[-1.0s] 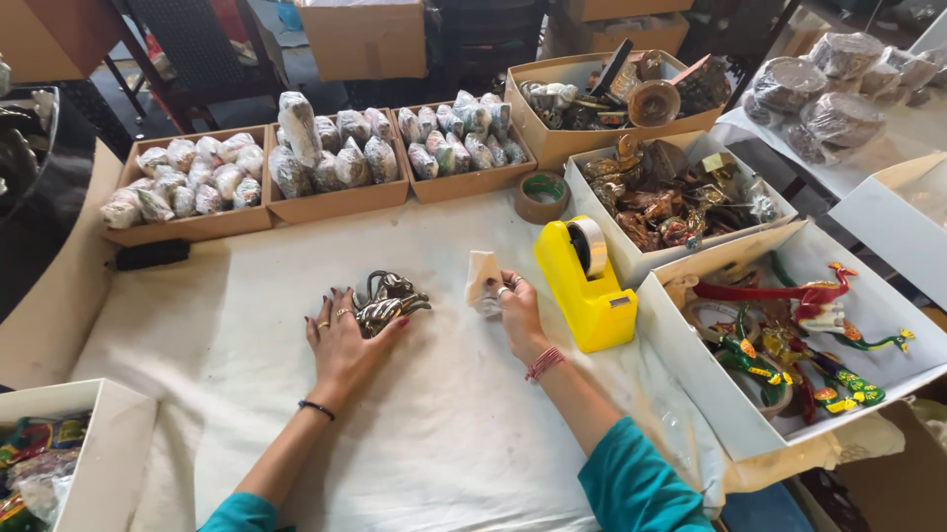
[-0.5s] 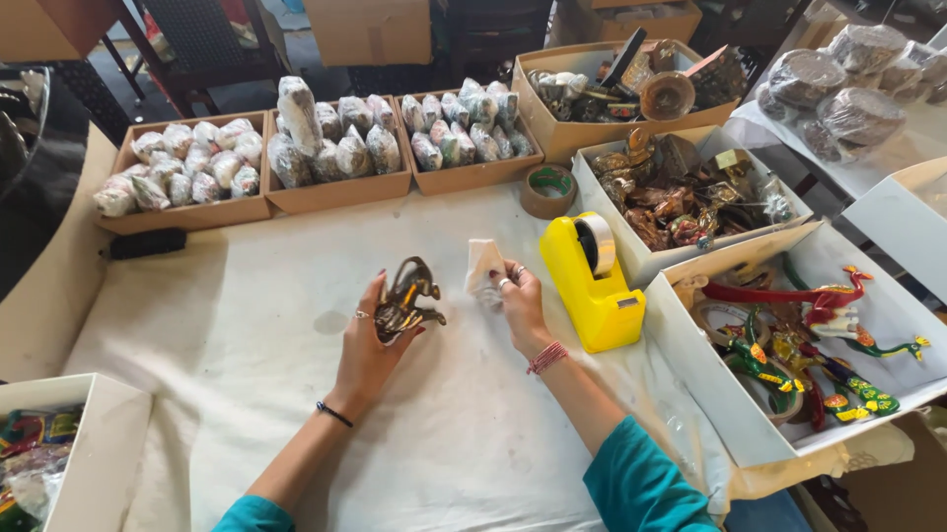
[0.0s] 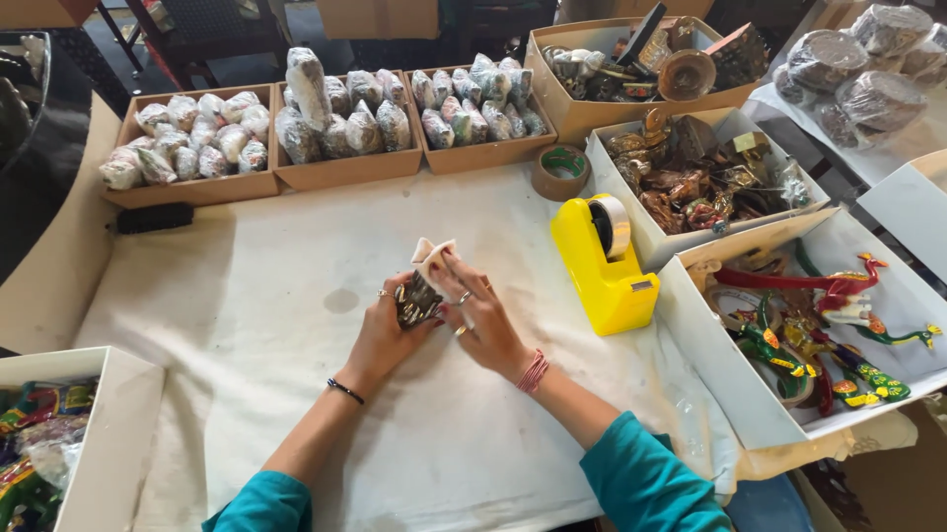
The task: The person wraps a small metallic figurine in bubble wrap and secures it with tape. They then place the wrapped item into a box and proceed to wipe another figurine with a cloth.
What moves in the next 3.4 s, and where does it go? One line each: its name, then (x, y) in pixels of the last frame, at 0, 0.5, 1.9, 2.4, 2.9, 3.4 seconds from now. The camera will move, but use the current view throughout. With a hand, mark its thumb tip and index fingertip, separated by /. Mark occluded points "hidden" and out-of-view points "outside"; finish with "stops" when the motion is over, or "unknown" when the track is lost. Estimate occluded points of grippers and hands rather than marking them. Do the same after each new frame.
dark metallic figurine: (416, 301) (428, 298) (425, 307) (423, 313) (422, 293) (431, 291)
small white cloth: (434, 262) (451, 273) (438, 274) (424, 287) (455, 270) (453, 272)
left hand: (439, 320)/(409, 269) (443, 323)/(418, 279) (438, 323)/(428, 286) (442, 329)/(428, 295) (431, 314)/(411, 273) (438, 316)/(423, 275)
right hand: (452, 301)/(437, 267) (465, 284)/(459, 273) (470, 289)/(451, 268) (446, 296)/(437, 281) (468, 277)/(464, 263) (469, 283)/(462, 273)

